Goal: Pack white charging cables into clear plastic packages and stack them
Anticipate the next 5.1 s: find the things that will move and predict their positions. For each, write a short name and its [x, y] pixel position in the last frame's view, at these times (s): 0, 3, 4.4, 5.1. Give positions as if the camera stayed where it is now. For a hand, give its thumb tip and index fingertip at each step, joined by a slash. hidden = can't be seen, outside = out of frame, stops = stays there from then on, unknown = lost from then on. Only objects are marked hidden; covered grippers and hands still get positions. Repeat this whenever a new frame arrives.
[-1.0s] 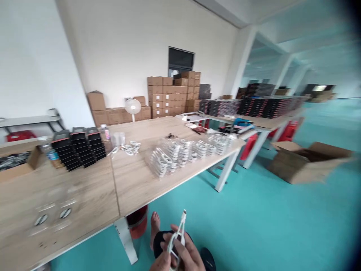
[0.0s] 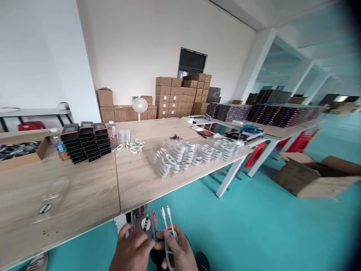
white charging cable: [170, 239] [166, 265] [166, 259] [164, 262]
clear plastic package: [144, 224] [163, 253] [160, 252] [159, 253]
right hand: [165, 228]/[166, 230] [171, 252]/[168, 261] outside [172, 270]/[170, 267]

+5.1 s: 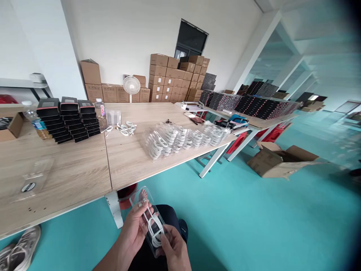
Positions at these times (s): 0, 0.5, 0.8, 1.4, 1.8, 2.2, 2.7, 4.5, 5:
white charging cable: [154, 227] [154, 248] [152, 244] [152, 247] [153, 249] [153, 248] [155, 245] outside outside
clear plastic package: [150, 221] [153, 237] [152, 236] [152, 237] [153, 238] [153, 237] [155, 234] [151, 259] [156, 265]
left hand: [148, 200]/[147, 200] [156, 211]/[153, 218] [156, 214]/[154, 210] [154, 211]/[153, 211] [158, 212]/[156, 216] [158, 212]/[158, 218] [160, 220]/[160, 212] [154, 270]/[154, 260] outside/[157, 270]
right hand: [160, 232]/[158, 230] [154, 233]/[153, 228] [153, 226]/[153, 224] [155, 236]/[154, 224] [157, 236]/[156, 226] [158, 237]/[157, 225] [160, 231]/[161, 220] [155, 258]/[153, 251] outside

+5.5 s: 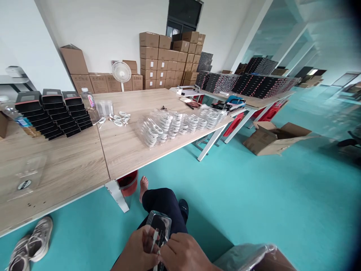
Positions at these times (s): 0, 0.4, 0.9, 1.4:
white charging cable: [155, 248] [154, 244] [156, 243] [156, 239]
clear plastic package: [156, 239] [153, 234] [158, 234] [156, 226]
left hand: [160, 263]/[156, 242] [156, 243]/[155, 228] [164, 242]/[167, 226] [164, 223]/[167, 206]
right hand: [159, 250]/[165, 264] [164, 235]/[164, 254] [164, 219]/[162, 221] [166, 208]/[169, 192]

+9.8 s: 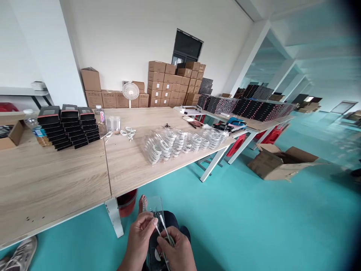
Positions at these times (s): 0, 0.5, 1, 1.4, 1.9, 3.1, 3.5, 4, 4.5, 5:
clear plastic package: [157, 233] [154, 236] [151, 235] [149, 236] [146, 236] [153, 240] [152, 241] [150, 238] [152, 233] [152, 235]
white charging cable: [165, 241] [159, 244] [157, 242] [154, 243] [154, 237] [160, 244] [159, 245] [151, 234] [157, 241] [157, 243]
right hand: [157, 234]/[162, 240] [155, 233]/[155, 240] [155, 237]/[154, 240] [153, 236]/[152, 241] [152, 233]/[150, 239] [158, 238]/[158, 243] [155, 236]/[157, 244] [157, 234]/[154, 239] [161, 229]/[159, 231] [159, 228]/[159, 237]

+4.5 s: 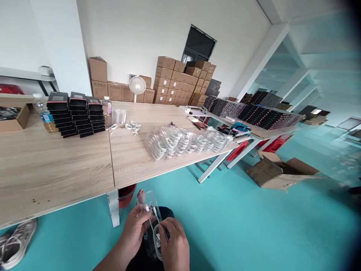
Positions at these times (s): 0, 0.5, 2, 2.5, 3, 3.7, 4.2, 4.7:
clear plastic package: [154, 227] [154, 229] [148, 224] [143, 219] [147, 220] [148, 232] [153, 241] [150, 231]
white charging cable: [157, 236] [158, 237] [153, 229] [148, 224] [152, 227] [150, 239] [153, 252] [151, 236]
right hand: [161, 224]/[159, 226] [160, 223]/[159, 231] [160, 235]/[162, 237] [154, 235]/[155, 235] [155, 243]/[152, 222] [156, 237]/[151, 227] [155, 233]/[158, 216] [153, 245]/[153, 228]

